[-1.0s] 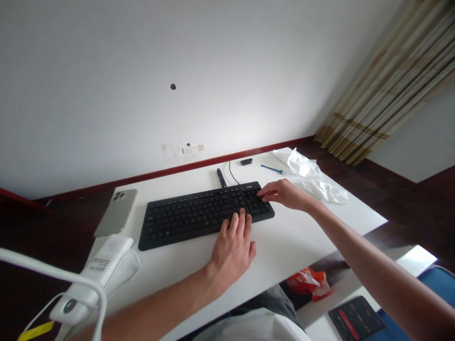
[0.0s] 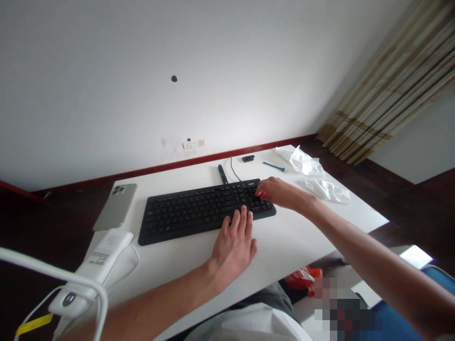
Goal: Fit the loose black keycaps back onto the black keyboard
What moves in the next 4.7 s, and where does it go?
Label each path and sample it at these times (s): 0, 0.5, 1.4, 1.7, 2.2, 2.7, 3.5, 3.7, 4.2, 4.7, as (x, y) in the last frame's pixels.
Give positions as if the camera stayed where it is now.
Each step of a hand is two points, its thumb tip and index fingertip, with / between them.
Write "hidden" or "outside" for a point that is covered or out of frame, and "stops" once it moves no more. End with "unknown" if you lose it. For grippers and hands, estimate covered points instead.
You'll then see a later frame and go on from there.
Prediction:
right hand: (264, 195)/(256, 199) (263, 197)/(259, 197) (257, 200)/(253, 191) (256, 199)/(256, 189) (245, 172)/(252, 175) (256, 161)/(247, 156) (252, 166)/(245, 164) (252, 165)/(246, 163) (253, 161)/(248, 159) (255, 164)/(251, 162)

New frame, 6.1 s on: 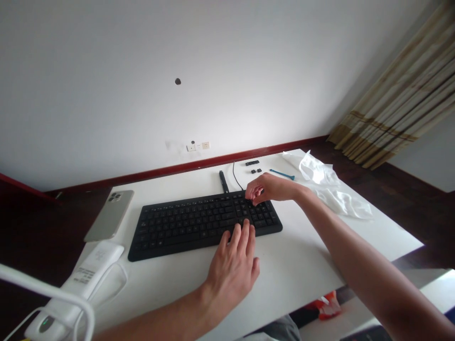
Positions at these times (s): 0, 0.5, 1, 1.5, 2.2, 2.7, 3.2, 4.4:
right hand: (253, 205)/(249, 202) (253, 207)/(249, 207) (252, 206)/(248, 207) (252, 205)/(249, 208) (251, 209)/(250, 195) (251, 209)/(254, 198) (249, 202)/(265, 194) (249, 197)/(259, 193)

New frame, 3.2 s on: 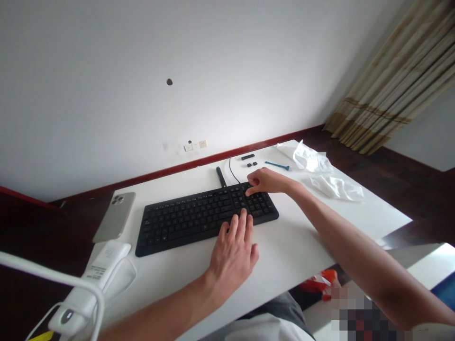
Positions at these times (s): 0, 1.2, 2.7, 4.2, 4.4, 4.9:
small black keycap: (250, 165) (250, 165) (249, 170) (251, 193) stops
right hand: (246, 193)/(260, 185) (245, 189)/(254, 185) (245, 176)/(245, 178) (255, 196)/(252, 196) stops

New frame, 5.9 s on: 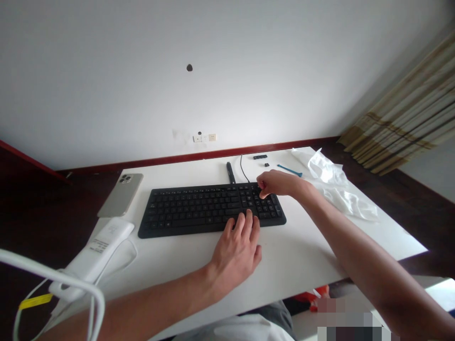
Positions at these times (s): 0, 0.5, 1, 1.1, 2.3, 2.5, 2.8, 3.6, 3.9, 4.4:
left hand: (260, 245)/(257, 218) (260, 244)/(257, 218) (260, 244)/(258, 217) (260, 244)/(258, 217) (281, 226)/(271, 199) (281, 226)/(272, 200) (280, 225)/(271, 200) (278, 224)/(273, 202) (277, 227)/(274, 207) (275, 226)/(274, 207)
right hand: (262, 197)/(265, 192) (258, 183)/(260, 181) (274, 165)/(269, 158) (271, 167)/(266, 159) (260, 172)/(256, 171) stops

